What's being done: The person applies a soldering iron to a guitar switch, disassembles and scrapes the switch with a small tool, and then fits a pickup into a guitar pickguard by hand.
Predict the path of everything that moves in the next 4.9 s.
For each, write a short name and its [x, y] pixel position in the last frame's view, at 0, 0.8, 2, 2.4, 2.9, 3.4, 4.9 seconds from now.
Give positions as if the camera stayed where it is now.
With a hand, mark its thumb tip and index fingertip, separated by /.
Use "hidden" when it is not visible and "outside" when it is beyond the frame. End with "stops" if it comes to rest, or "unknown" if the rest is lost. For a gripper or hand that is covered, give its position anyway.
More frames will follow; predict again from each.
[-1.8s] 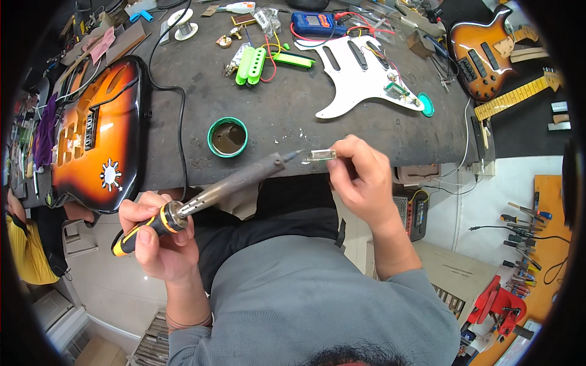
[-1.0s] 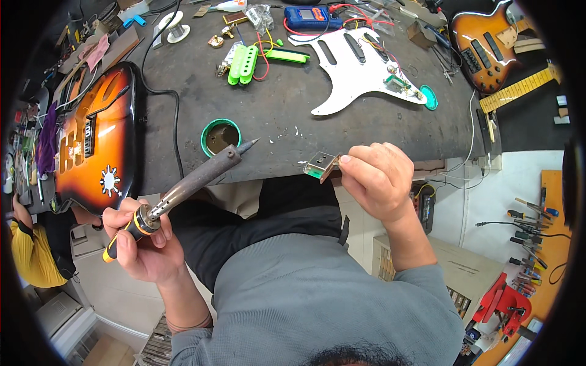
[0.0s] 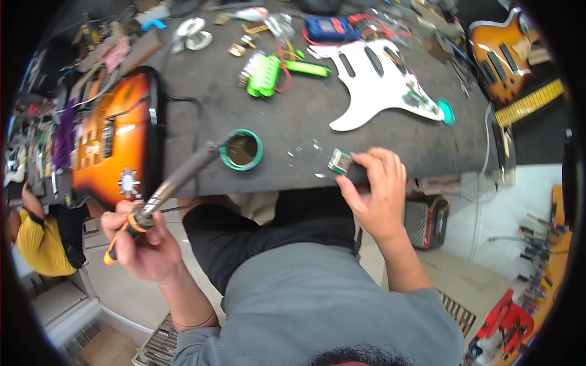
green and metal guitar selector switch: [341, 162] [332, 152] [341, 153] [351, 139] [357, 126] [298, 91] [298, 91]
right hand: [342, 182]/[360, 159] [343, 171]/[358, 153] [356, 166]/[362, 154] [364, 157]/[366, 149] [366, 141]/[368, 143] [317, 97]/[312, 91] [345, 173]/[336, 164]

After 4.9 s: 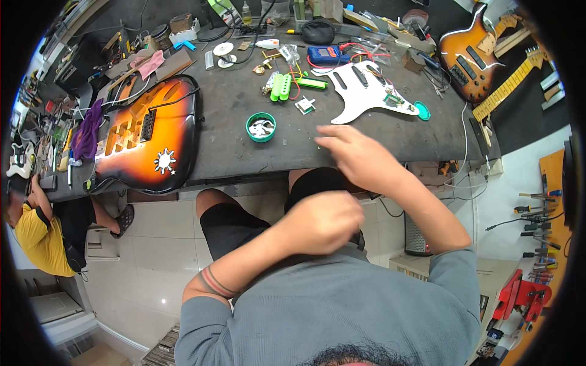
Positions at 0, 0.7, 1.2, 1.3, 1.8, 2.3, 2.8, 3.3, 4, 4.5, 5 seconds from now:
left hand: [349, 226]/[355, 216] [312, 172]/[315, 156] [315, 188]/[319, 181] [304, 176]/[307, 168] [342, 215]/[349, 202] [323, 171]/[321, 167] [318, 172]/[318, 158] [343, 245]/[349, 233] [349, 233]/[354, 226] [337, 240]/[345, 225] [329, 245]/[334, 229]
right hand: [343, 153]/[336, 146] [352, 163]/[348, 162] [348, 158]/[343, 157] [346, 153]/[344, 153] [347, 143]/[336, 140] [345, 146]/[337, 142] [340, 144]/[331, 138] [361, 175]/[359, 174] [349, 157]/[342, 145] [313, 171]/[309, 145] [318, 106]/[314, 100]

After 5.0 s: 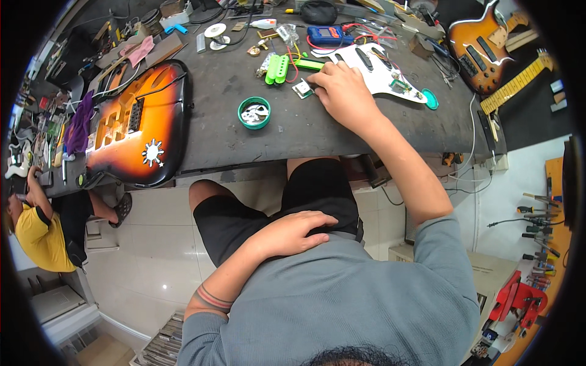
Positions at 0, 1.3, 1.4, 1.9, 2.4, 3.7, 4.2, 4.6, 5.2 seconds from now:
green and metal guitar selector switch: [303, 89] [278, 179] [279, 179] [297, 183] [305, 181] [275, 178] [278, 179] stops
left hand: [328, 238]/[334, 222] [295, 201]/[278, 145] [297, 204]/[279, 146] [303, 202]/[289, 158] [302, 200]/[290, 162] [249, 192]/[300, 179] [250, 191]/[301, 182] [250, 190]/[303, 185] [256, 191]/[305, 176]
right hand: [321, 90]/[317, 84] [290, 174]/[291, 178] [289, 175]/[286, 179] [300, 179]/[285, 178] [300, 194]/[288, 190] [282, 205]/[262, 205] [283, 204]/[265, 204] [283, 205]/[264, 207] [285, 205]/[265, 209]

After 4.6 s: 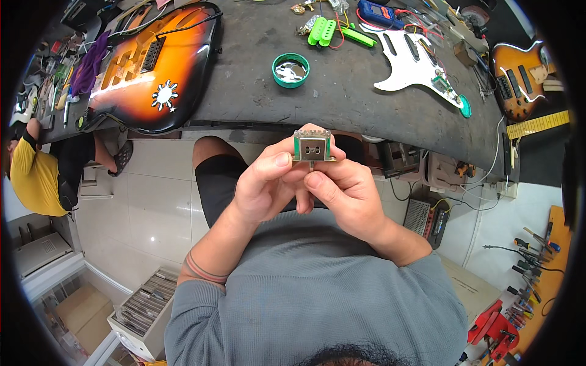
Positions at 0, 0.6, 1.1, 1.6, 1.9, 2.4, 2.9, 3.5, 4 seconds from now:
green and metal guitar selector switch: [312, 146] [314, 145] [315, 155] [317, 163] [319, 164] [321, 164] [310, 173] [311, 172] [282, 188]
left hand: [278, 153]/[334, 159] [283, 155]/[337, 149] [297, 171]/[322, 145] [292, 174]/[309, 134] [289, 175]/[312, 139] [292, 174]/[323, 148] [291, 181]/[305, 157] [298, 187]/[304, 147] [289, 194]/[287, 148]
right hand: [309, 176]/[286, 174] [311, 177]/[287, 177] [310, 173]/[294, 171] [340, 153]/[329, 141] [335, 159]/[329, 145] [328, 163]/[328, 151] [331, 165]/[331, 165] [331, 163]/[322, 156] [331, 165]/[315, 144]

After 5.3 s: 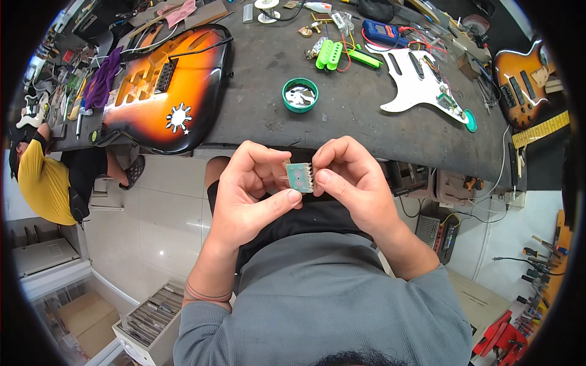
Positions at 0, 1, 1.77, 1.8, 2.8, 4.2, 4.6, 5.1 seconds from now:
green and metal guitar selector switch: [299, 178] [293, 178] [293, 181] [291, 179] [293, 185] [290, 183] [296, 192] [298, 192]
left hand: [298, 194]/[285, 156] [292, 193]/[277, 162] [294, 200]/[271, 172] [293, 198]/[270, 170] [295, 199]/[274, 177] [293, 194]/[271, 174] [288, 178]/[278, 188] [296, 180]/[277, 192]
right hand: [320, 176]/[316, 166] [312, 178]/[307, 171] [311, 179]/[305, 177] [312, 176]/[305, 173] [309, 189]/[307, 186] [309, 193]/[311, 184] [313, 196]/[313, 184] [319, 194]/[323, 189]

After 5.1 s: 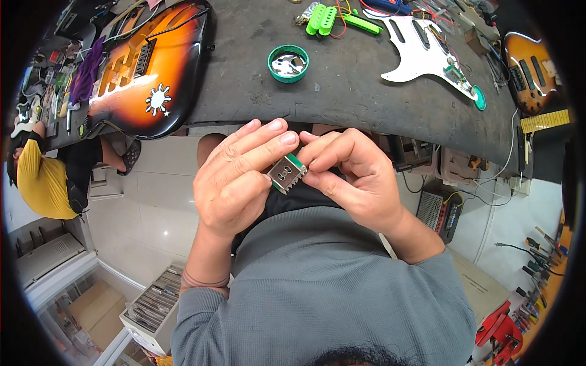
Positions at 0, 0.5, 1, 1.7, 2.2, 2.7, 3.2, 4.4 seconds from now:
green and metal guitar selector switch: [287, 173] [331, 160] [374, 104] [364, 99] stops
left hand: [283, 160]/[261, 175] [318, 156]/[317, 146] [364, 30]/[374, 24] outside [348, 142]/[334, 143] [341, 142]/[326, 140] [344, 143]/[329, 141] [343, 137]/[329, 134]
right hand: [310, 175]/[314, 169] [343, 159]/[330, 130] [383, 111]/[386, 103] [371, 105]/[374, 87] outside unknown

